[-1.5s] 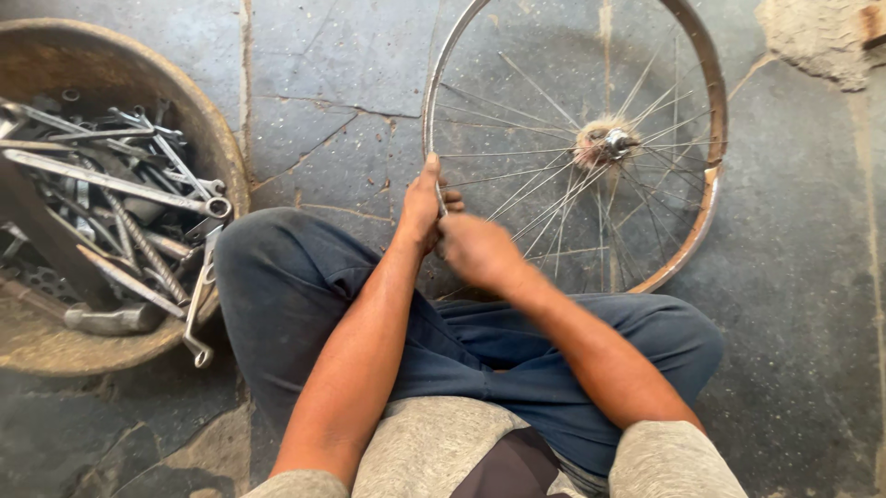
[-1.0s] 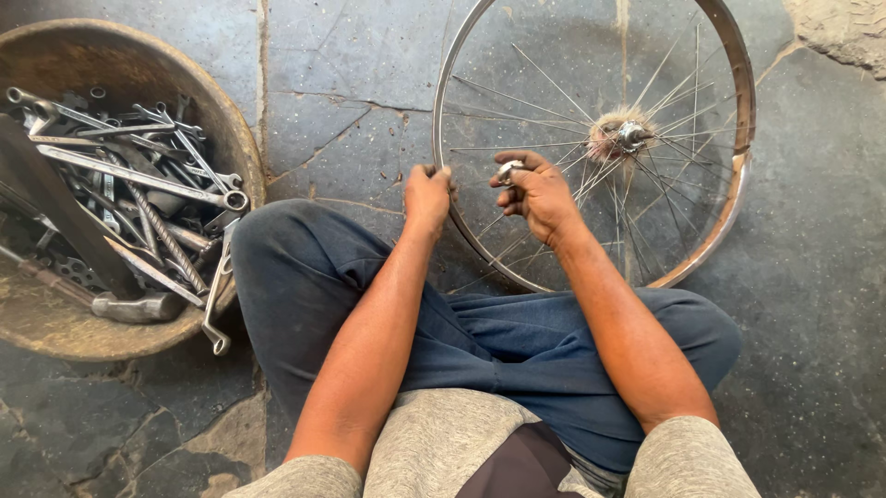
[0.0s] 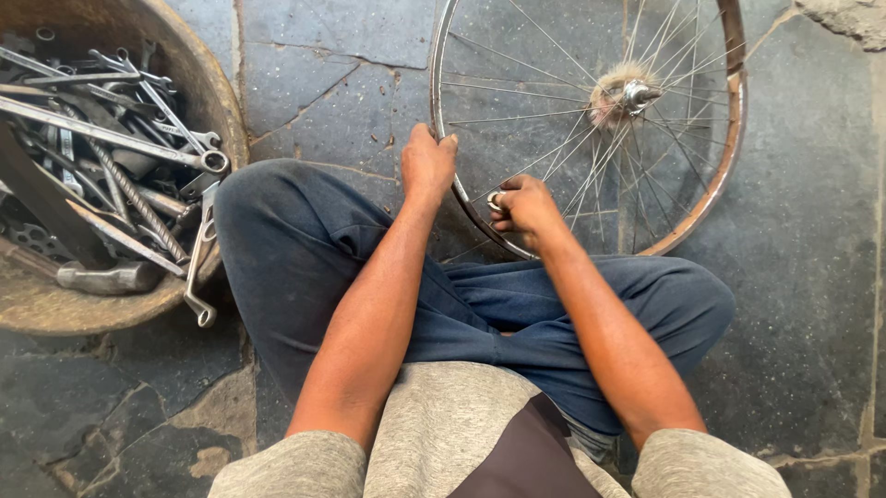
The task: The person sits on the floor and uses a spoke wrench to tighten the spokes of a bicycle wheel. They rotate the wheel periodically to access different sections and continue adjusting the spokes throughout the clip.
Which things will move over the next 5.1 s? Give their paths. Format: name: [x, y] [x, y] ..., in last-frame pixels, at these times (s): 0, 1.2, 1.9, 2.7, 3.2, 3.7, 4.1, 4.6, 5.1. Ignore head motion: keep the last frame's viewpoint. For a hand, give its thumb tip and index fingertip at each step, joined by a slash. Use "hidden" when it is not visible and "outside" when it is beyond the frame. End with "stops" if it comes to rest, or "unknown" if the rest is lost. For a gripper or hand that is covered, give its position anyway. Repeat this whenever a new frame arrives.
small ring-shaped spoke wrench: [496, 202] [475, 196] [472, 191] [470, 175] [466, 176] [466, 176] [461, 175] [465, 172] [477, 175]
left hand: [453, 136]/[434, 139] [448, 134]/[426, 131] [447, 135]/[422, 127] [466, 159]/[445, 154] [462, 164]/[445, 161] [456, 163]/[443, 162] [454, 159]/[443, 161] [452, 129]/[444, 142] [464, 170]/[442, 147]
right hand: [494, 195]/[496, 184] [481, 185]/[471, 182] [470, 170]/[466, 194] [489, 182]/[491, 147] [526, 115]/[555, 109] [477, 195]/[475, 159] [473, 174]/[469, 152] [451, 163]/[462, 171] [457, 160]/[471, 181]

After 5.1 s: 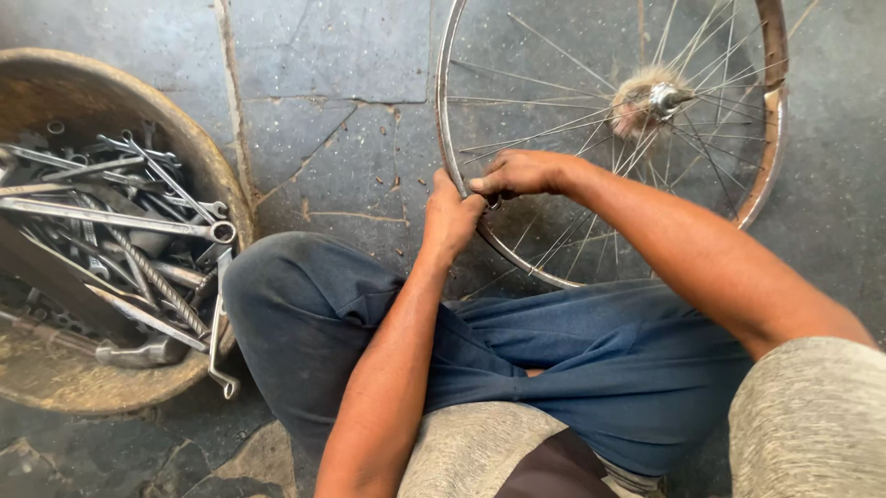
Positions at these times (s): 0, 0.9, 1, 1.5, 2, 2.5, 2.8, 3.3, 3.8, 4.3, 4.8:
metal spoked bicycle wheel: [617, 108] [617, 109] [616, 108] [636, 108] [633, 110] [630, 104] [627, 102] [629, 103] [626, 102] [624, 106] [625, 97]
small ring-shaped spoke wrench: [491, 199] [500, 195] [501, 195] [505, 193] [509, 198] [508, 192] [482, 142] [503, 219] [516, 230] [532, 242] [522, 232]
left hand: [477, 195]/[453, 172] [468, 185]/[451, 171] [469, 186]/[452, 172] [487, 188]/[472, 173] [478, 162]/[486, 167] [478, 164]/[453, 156] [477, 179]/[455, 160] [473, 177]/[455, 163] [473, 178]/[455, 169] [465, 177]/[446, 171] [470, 175]/[451, 159]
right hand: [469, 186]/[486, 205] [484, 179]/[490, 179] [486, 181]/[493, 181] [516, 214]/[524, 214] [541, 199]/[544, 188] [538, 179]/[549, 162] [531, 150]/[545, 142] [522, 185]/[534, 171] [496, 225]/[487, 215] [514, 230]/[509, 211] [548, 149]/[558, 77]

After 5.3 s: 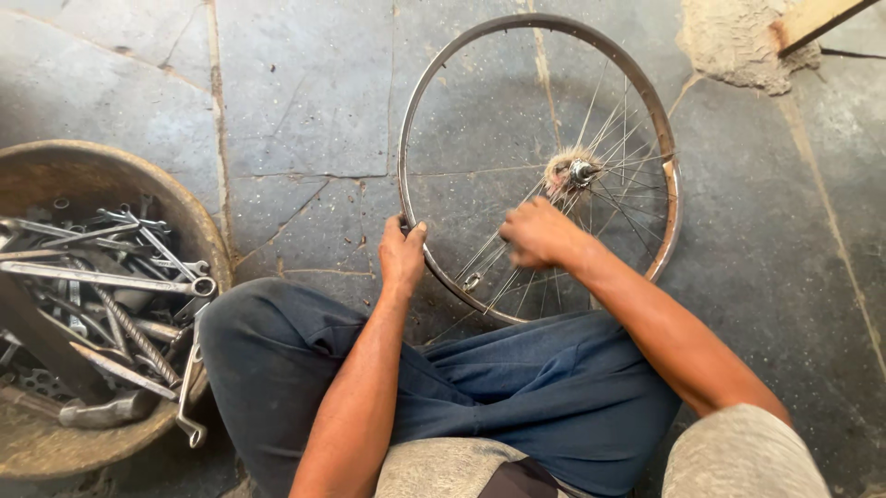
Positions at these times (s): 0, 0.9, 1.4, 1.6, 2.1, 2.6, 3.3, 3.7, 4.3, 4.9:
left hand: [421, 224]/[405, 216] [419, 230]/[382, 216] [411, 238]/[389, 219] [411, 236]/[389, 216] [463, 246]/[463, 266] [436, 231]/[429, 241] [399, 218]/[382, 219] [401, 220]/[393, 222] [393, 216]/[379, 215] [397, 214]/[391, 218]
right hand: [516, 255]/[515, 238] [474, 299]/[470, 259] [474, 292]/[468, 286] [476, 282]/[477, 282] [464, 282]/[462, 266] [486, 244]/[499, 236] [518, 257]/[520, 249] [541, 216]/[545, 188] [507, 248]/[507, 229] [491, 252]/[498, 247]

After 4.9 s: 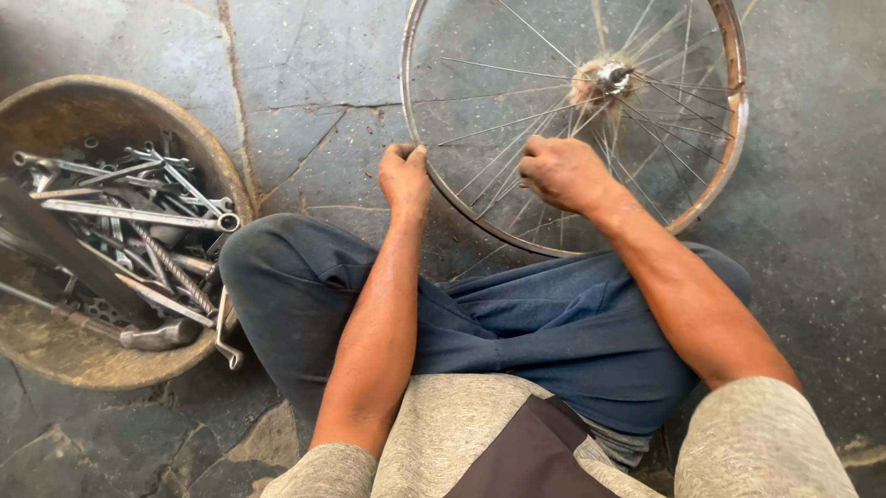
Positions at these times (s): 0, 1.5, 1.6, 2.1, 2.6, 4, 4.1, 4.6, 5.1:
small ring-shaped spoke wrench: hidden hidden hidden hidden hidden [514, 165] [515, 171] [546, 232] [506, 208]
left hand: [421, 143]/[416, 148] [451, 146]/[447, 155] [455, 147]/[450, 156] [453, 146]/[447, 157] [431, 126]/[409, 128] [452, 143]/[408, 123] [457, 153]/[424, 128] [454, 147]/[421, 153] [450, 151]/[418, 117]
right hand: [522, 182]/[530, 176] [501, 204]/[516, 196] [507, 199]/[524, 189] [506, 193]/[522, 173] [545, 135]/[544, 130] [517, 150]/[503, 159] [512, 159]/[504, 168] [537, 226]/[544, 231] [510, 198]/[502, 207]

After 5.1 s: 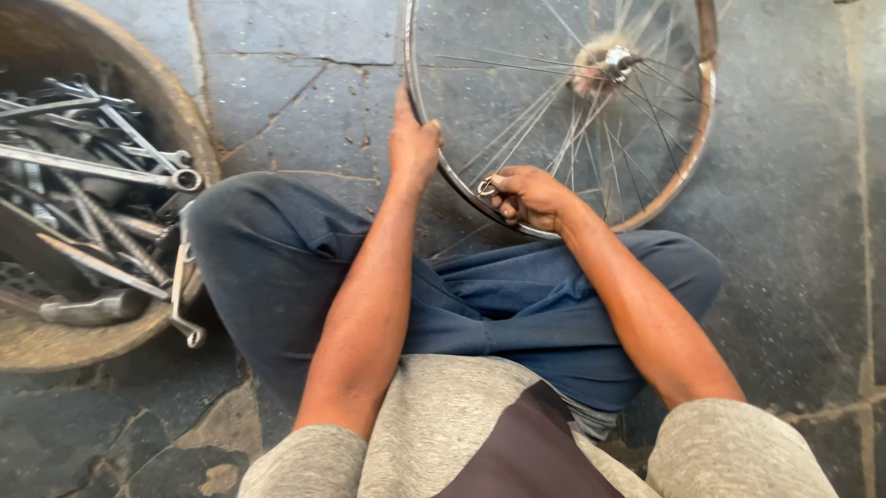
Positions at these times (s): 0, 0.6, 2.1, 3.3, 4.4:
small ring-shaped spoke wrench: [487, 187] [481, 189] [445, 145] [517, 91] [494, 158]
left hand: [434, 122]/[402, 81] [431, 121]/[396, 75] [429, 121]/[392, 102] [438, 151]/[432, 138] [425, 153]/[420, 144]
right hand: [493, 177]/[483, 185] [480, 173]/[480, 192] [452, 155]/[452, 135] [528, 76]/[516, 94] [495, 149]/[492, 146]

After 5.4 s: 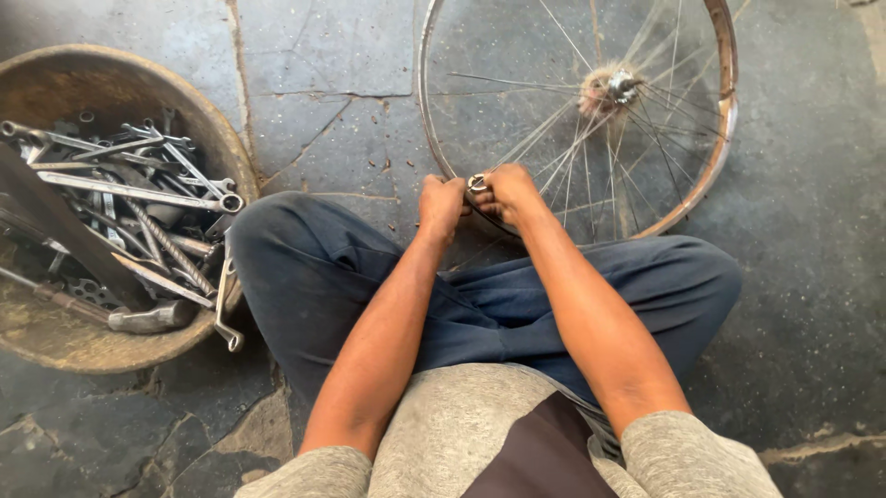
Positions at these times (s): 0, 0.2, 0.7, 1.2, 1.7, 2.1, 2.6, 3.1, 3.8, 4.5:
small ring-shaped spoke wrench: [478, 183] [475, 183] [479, 180] [477, 176] [475, 168] [471, 172] [473, 174] [473, 169] [452, 130] [452, 130]
left hand: [462, 179]/[465, 186] [461, 167]/[446, 170] [454, 143]/[463, 162] [459, 153]/[461, 162] [467, 163]/[450, 162] [457, 136]/[459, 149] [449, 136]/[461, 160] [449, 132]/[461, 158] [453, 165]/[448, 154] [450, 168]/[445, 163]
right hand: [477, 171]/[466, 171] [476, 172]/[471, 175] [482, 174]/[472, 172] [470, 165]/[475, 183] [479, 159]/[480, 142] [470, 149]/[472, 161] [470, 147]/[476, 169] [477, 146]/[477, 159] [500, 137]/[505, 125] [524, 147]/[523, 139]

